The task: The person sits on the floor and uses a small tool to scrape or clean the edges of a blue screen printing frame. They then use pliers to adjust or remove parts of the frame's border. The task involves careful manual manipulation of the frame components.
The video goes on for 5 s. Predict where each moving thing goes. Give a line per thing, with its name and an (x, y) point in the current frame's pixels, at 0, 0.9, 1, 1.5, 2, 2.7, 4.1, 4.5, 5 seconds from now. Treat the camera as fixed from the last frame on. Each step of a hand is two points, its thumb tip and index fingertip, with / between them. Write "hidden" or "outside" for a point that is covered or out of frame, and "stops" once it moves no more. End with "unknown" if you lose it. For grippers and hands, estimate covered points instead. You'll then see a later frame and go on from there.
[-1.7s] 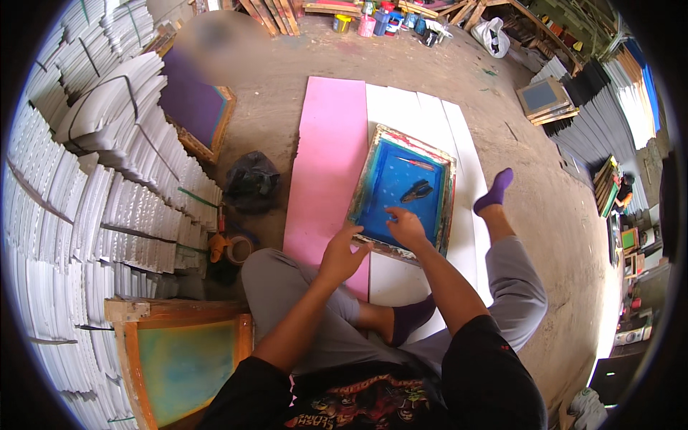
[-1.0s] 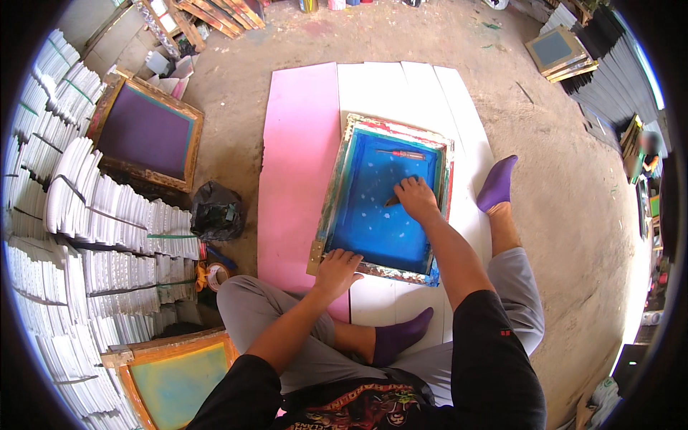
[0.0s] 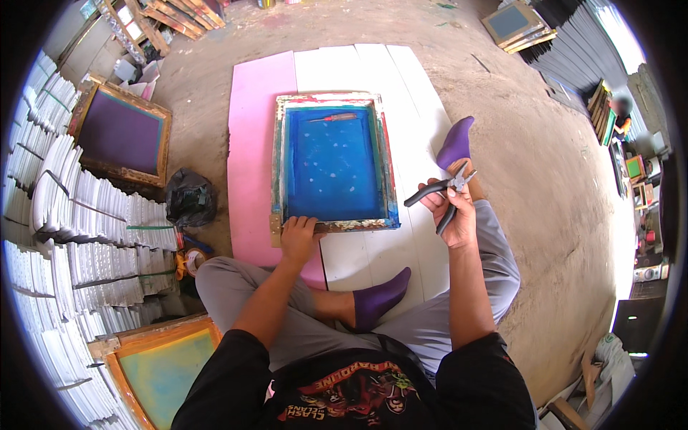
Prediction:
black-handled pliers: (444, 193) (418, 222) (412, 223) (402, 226) (400, 224) (398, 226) (397, 226) (399, 225) (398, 232)
left hand: (321, 235)/(315, 220) (319, 222)/(312, 207) (318, 222)/(311, 207) (318, 223)/(311, 208) (320, 222)/(312, 208) (319, 223)/(311, 208) (328, 222)/(319, 207) stops
right hand: (447, 190)/(448, 181) (416, 229)/(419, 216) (413, 235)/(415, 221) (403, 238)/(406, 225) (399, 236)/(402, 225) (394, 238)/(393, 238) (391, 234)/(398, 233) (397, 234)/(400, 233) (391, 234)/(391, 236)

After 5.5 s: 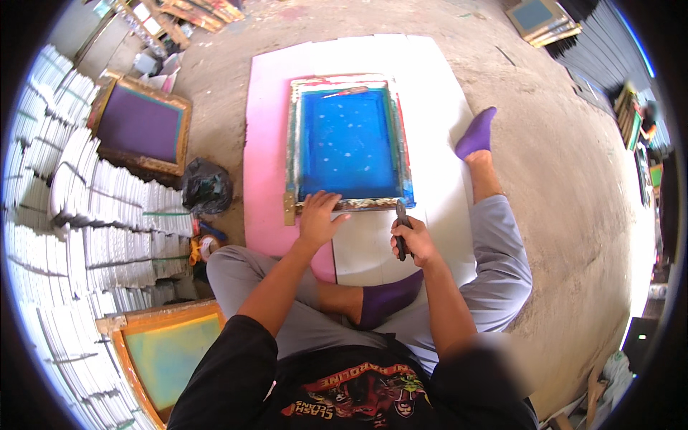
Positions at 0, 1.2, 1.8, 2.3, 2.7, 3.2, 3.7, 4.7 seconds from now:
black-handled pliers: (402, 227) (307, 246) (405, 221) (413, 217) (414, 216) (418, 217) (415, 222) (305, 243)
left hand: (347, 214)/(338, 196) (280, 219)/(276, 220) (343, 221)/(342, 203) (371, 228)/(373, 205) (373, 227)/(375, 205) (376, 228)/(376, 206) (373, 227)/(374, 204) (275, 213)/(274, 215)
right hand: (394, 230)/(394, 228) (300, 249)/(301, 245) (402, 229)/(408, 228) (411, 228)/(418, 225) (416, 228)/(420, 224) (419, 228)/(422, 224) (410, 229)/(410, 229) (297, 248)/(295, 243)

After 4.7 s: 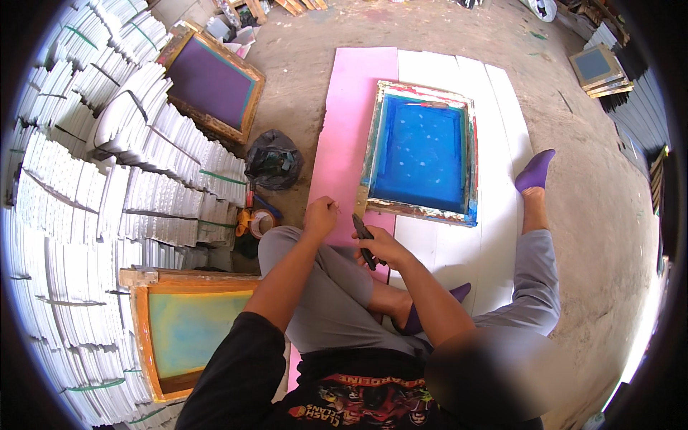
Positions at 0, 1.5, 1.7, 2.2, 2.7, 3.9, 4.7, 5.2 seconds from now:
black-handled pliers: (364, 239) (468, 234) (470, 235) (469, 237) (468, 243) (388, 246) (462, 240) (462, 238)
left hand: (337, 203)/(334, 206) (408, 226)/(409, 213) (409, 226)/(410, 214) (410, 225)/(410, 215) (410, 223)/(409, 214) (337, 211)/(332, 211) (395, 220)/(395, 211) (397, 223)/(396, 214)
right hand: (357, 242)/(354, 237) (469, 245)/(470, 242) (471, 244)/(471, 242) (469, 246)/(470, 244) (461, 246)/(462, 243) (382, 248)/(379, 245) (458, 248)/(461, 248) (461, 248)/(464, 245)

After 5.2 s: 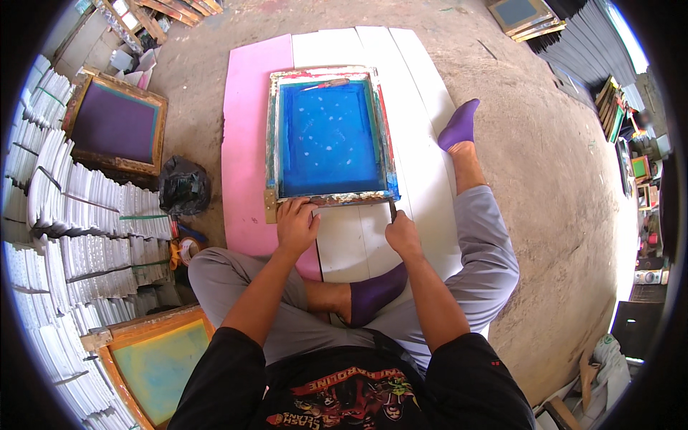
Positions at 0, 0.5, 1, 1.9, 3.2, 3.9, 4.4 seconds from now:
black-handled pliers: (393, 213) (392, 216) (394, 222) (294, 243) (392, 213) (394, 216) (347, 232)
left hand: (317, 216)/(314, 207) (315, 217)/(312, 208) (316, 215)/(313, 206) (273, 213)/(272, 214) (316, 220)/(311, 203) (314, 222)/(310, 204) (329, 212)/(325, 205)
right hand: (394, 224)/(398, 220) (391, 221)/(390, 225) (387, 224)/(387, 220) (286, 244)/(285, 243) (390, 221)/(393, 219) (389, 221)/(389, 221) (341, 238)/(341, 235)

